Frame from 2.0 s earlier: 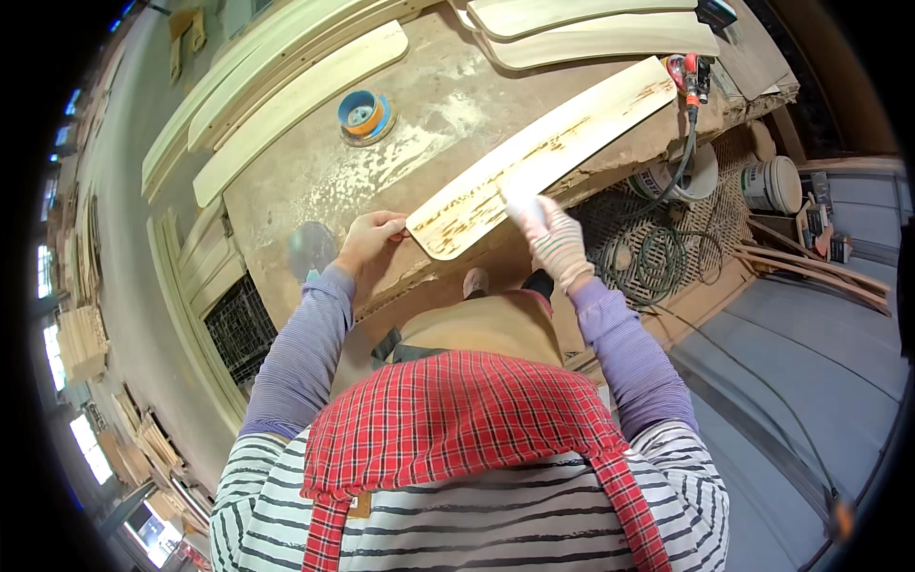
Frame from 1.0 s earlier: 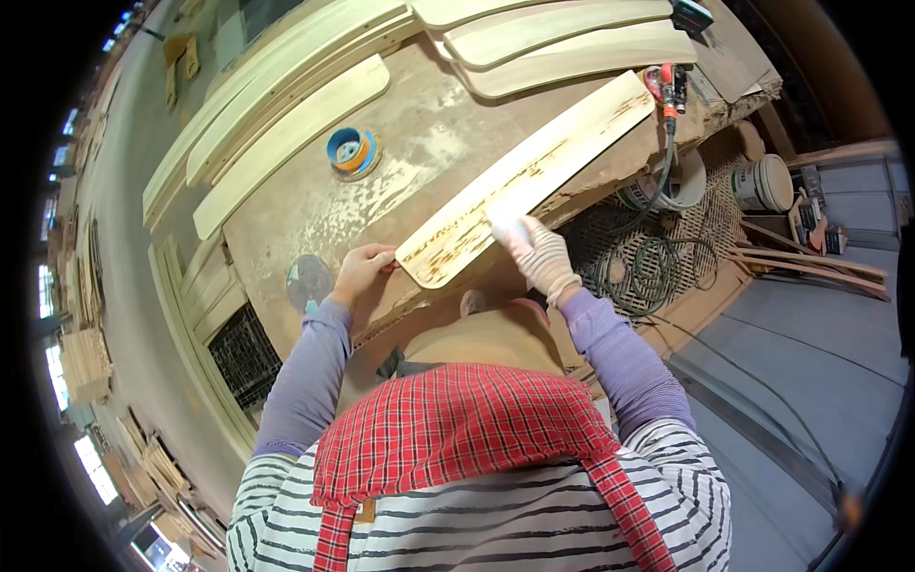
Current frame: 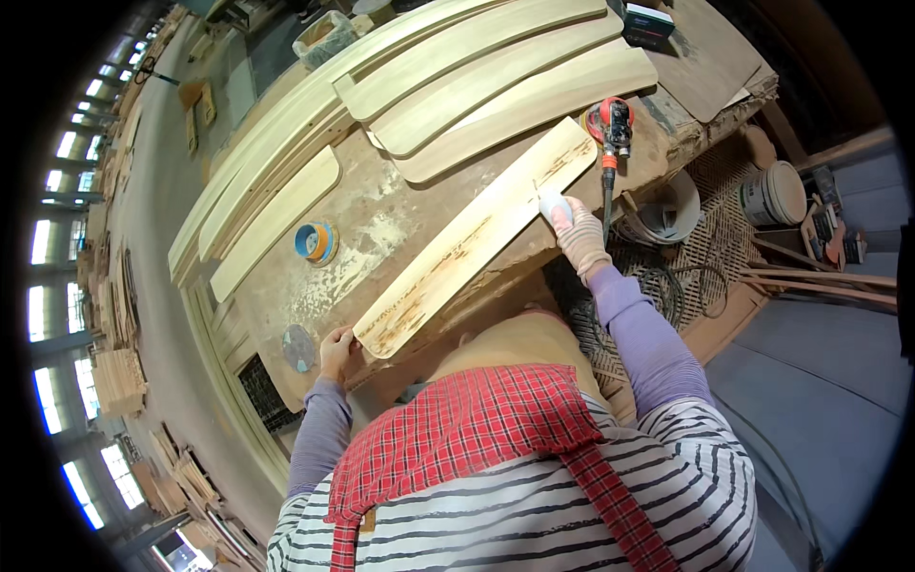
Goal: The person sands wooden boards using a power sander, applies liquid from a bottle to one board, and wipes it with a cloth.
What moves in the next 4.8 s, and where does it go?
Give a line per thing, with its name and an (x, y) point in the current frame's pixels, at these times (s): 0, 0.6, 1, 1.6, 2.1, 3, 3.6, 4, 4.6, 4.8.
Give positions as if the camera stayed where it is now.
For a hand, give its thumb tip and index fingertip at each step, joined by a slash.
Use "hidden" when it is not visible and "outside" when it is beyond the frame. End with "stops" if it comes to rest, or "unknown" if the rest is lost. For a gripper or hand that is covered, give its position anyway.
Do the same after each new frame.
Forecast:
small white squeeze bottle: (553, 206) (561, 196) (580, 181) (581, 178) (589, 173) (594, 169) (415, 266) (312, 238) (313, 190) (347, 180)
wooden board with heavy brown streaks: (476, 236) (482, 230) (482, 227) (479, 235) (480, 238) (481, 236) (439, 264) stops
left hand: (352, 328)/(356, 327) (408, 342)/(374, 296) (400, 339)/(374, 291) (397, 345)/(371, 296) (406, 338)/(377, 293) (409, 340)/(379, 290) (407, 271)/(400, 252) (314, 239)/(304, 231) (308, 184)/(308, 179) (343, 173)/(345, 170)
right hand: (558, 210)/(563, 199) (567, 198)/(572, 190) (584, 181)/(590, 175) (583, 177)/(586, 174) (590, 171)/(594, 168) (591, 168)/(596, 167) (422, 268)/(421, 266) (423, 282)/(428, 273) (430, 222)/(416, 204) (392, 220)/(377, 205)

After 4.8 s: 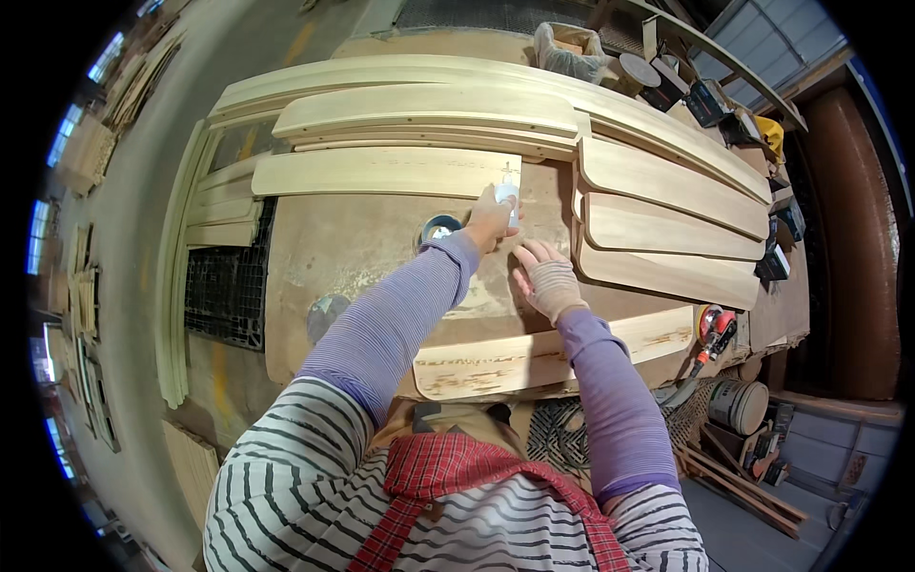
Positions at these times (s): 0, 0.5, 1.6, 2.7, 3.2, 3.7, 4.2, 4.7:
small white squeeze bottle: (508, 202) (511, 205) (495, 201) (450, 191) (446, 191) (412, 194) (389, 194) (383, 193)
left hand: (514, 195)/(510, 190) (515, 196)/(516, 205) (499, 190)/(504, 198) (451, 178)/(453, 188) (445, 178)/(450, 188) (411, 183)/(415, 194) (390, 181)/(397, 191) (384, 181)/(389, 193)

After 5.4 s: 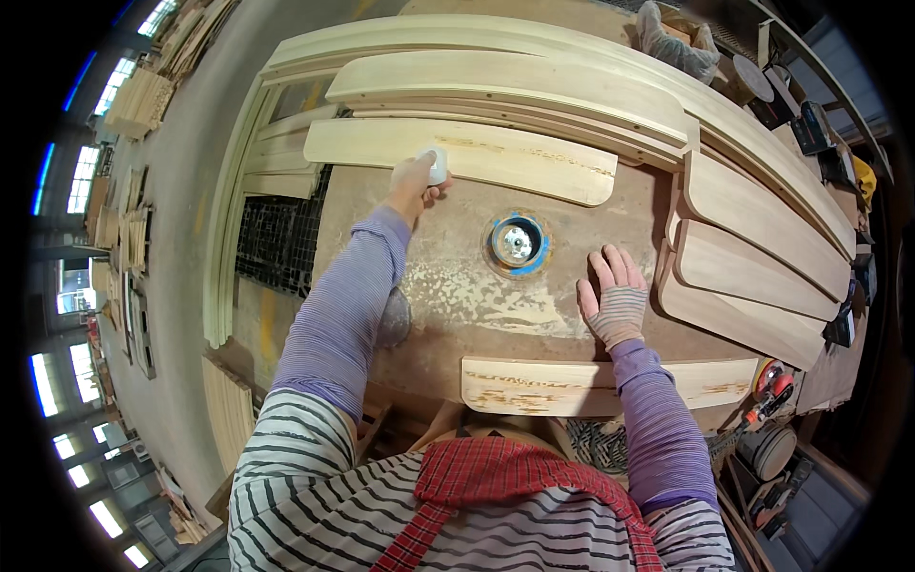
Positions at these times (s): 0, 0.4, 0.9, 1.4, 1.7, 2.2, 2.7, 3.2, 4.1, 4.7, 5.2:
small white squeeze bottle: (435, 166) (457, 158) (458, 155) (422, 166) (432, 165) (408, 163) (335, 174) (322, 172) (339, 159) (322, 160) (339, 165)
left hand: (437, 153)/(447, 166) (456, 145)/(461, 156) (458, 144)/(464, 154) (424, 152)/(432, 164) (428, 153)/(434, 162) (403, 151)/(409, 159) (330, 163)/(334, 170) (318, 163)/(326, 169) (335, 149)/(342, 156) (319, 148)/(327, 154) (340, 152)/(348, 160)

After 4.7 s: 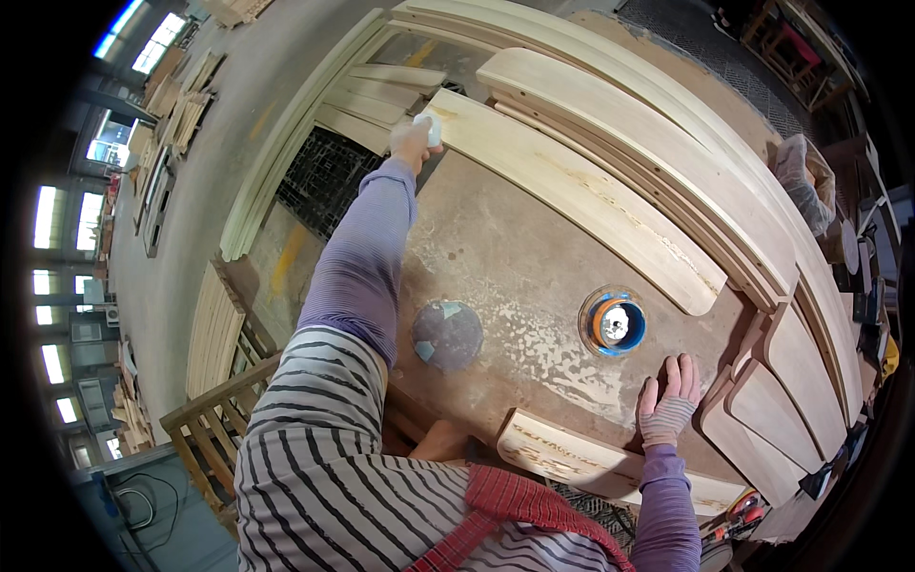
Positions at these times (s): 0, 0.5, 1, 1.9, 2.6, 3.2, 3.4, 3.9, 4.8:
small white squeeze bottle: (429, 130) (450, 147) (628, 292) (627, 304) stops
wooden board with heavy brown streaks: (620, 472) (620, 472) (620, 472) (632, 456) (455, 266) (475, 240) stops
plain pale wooden board with rounded corners: (658, 143) (658, 143) (658, 143) (658, 143) (658, 143) (661, 147) (670, 159) (445, 85) (646, 463)
red and black orbital sander: (748, 511) (748, 511) (748, 511) (748, 511) (748, 511) (748, 511) (748, 511) (745, 502) (701, 560)
left hand: (433, 117)/(436, 127) (458, 134)/(460, 146) (618, 296)/(622, 274) (623, 490)/(679, 458) (412, 277)/(466, 234) (609, 164)/(657, 115) (620, 168)/(668, 124) (452, 200)/(458, 91) (647, 463)/(647, 442)
right hand: (658, 382)/(675, 360) (657, 383)/(674, 360) (654, 375)/(674, 355) (639, 539)/(652, 529) (614, 496)/(627, 485) (579, 504)/(598, 498) (617, 533)/(636, 532) (749, 491)/(772, 494) (703, 563)/(721, 559)

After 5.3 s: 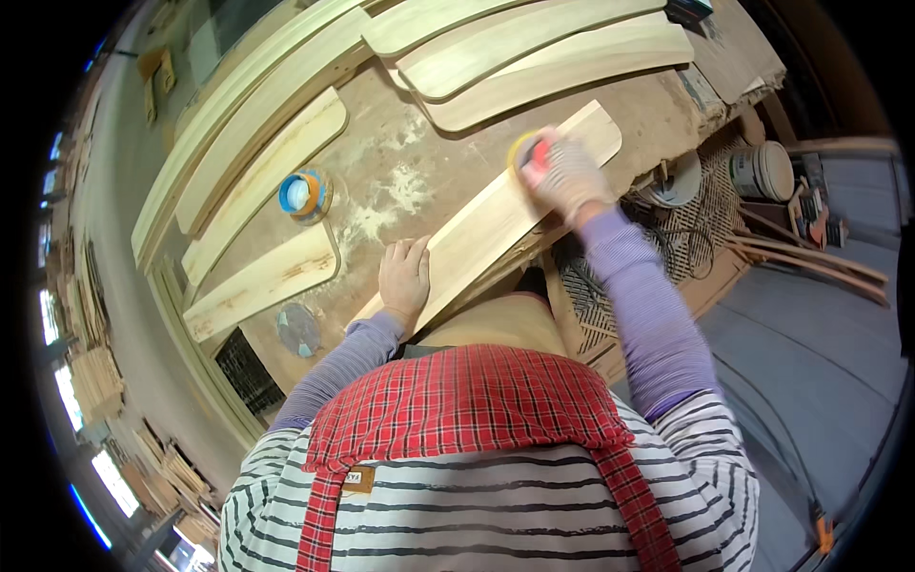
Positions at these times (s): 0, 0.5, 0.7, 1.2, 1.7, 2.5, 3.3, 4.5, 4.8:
plain pale wooden board with rounded corners: (486, 229) (488, 233) (482, 230) (503, 240) (506, 238) (519, 225) (522, 214) (497, 233) (500, 235)
red and black orbital sander: (540, 162) (580, 128) (530, 153) (603, 140) (569, 154) (609, 129) (592, 167) (562, 149) (576, 147)
left hand: (427, 254)/(427, 240) (433, 256)/(434, 242) (437, 245)/(439, 233) (455, 250)/(457, 240) (456, 247)/(458, 237) (458, 242)/(459, 233) (452, 241)/(454, 231) (402, 278)/(402, 275) (404, 280)/(403, 278)
right hand: (530, 165)/(543, 144) (566, 124)/(587, 103) (523, 162)/(537, 135) (593, 140)/(617, 115) (566, 157)/(587, 127) (602, 129)/(624, 112) (592, 179)/(607, 150) (562, 158)/(574, 129) (572, 154)/(592, 122)

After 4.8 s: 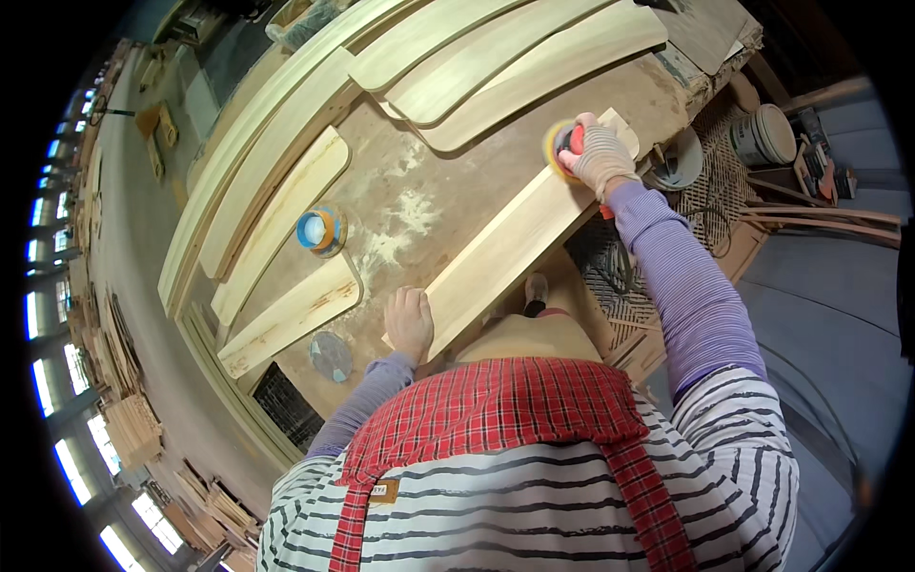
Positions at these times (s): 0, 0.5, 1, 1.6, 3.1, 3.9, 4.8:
plain pale wooden board with rounded corners: (512, 243) (514, 238) (516, 223) (509, 232) (500, 234) (495, 235) (482, 242)
red and black orbital sander: (570, 147) (604, 131) (493, 269) (578, 180) (509, 199) (440, 267) (419, 330)
left hand: (425, 297)/(424, 295) (425, 295)/(424, 294) (423, 287)/(420, 287) (423, 289)/(421, 289) (450, 336)/(415, 291) (371, 328)/(382, 314) (382, 307)/(390, 295)
right hand: (568, 155)/(582, 120) (596, 133)/(614, 104) (497, 280)/(494, 253) (573, 192)/(586, 162) (505, 203)/(513, 170) (440, 280)/(440, 247) (429, 346)/(420, 323)

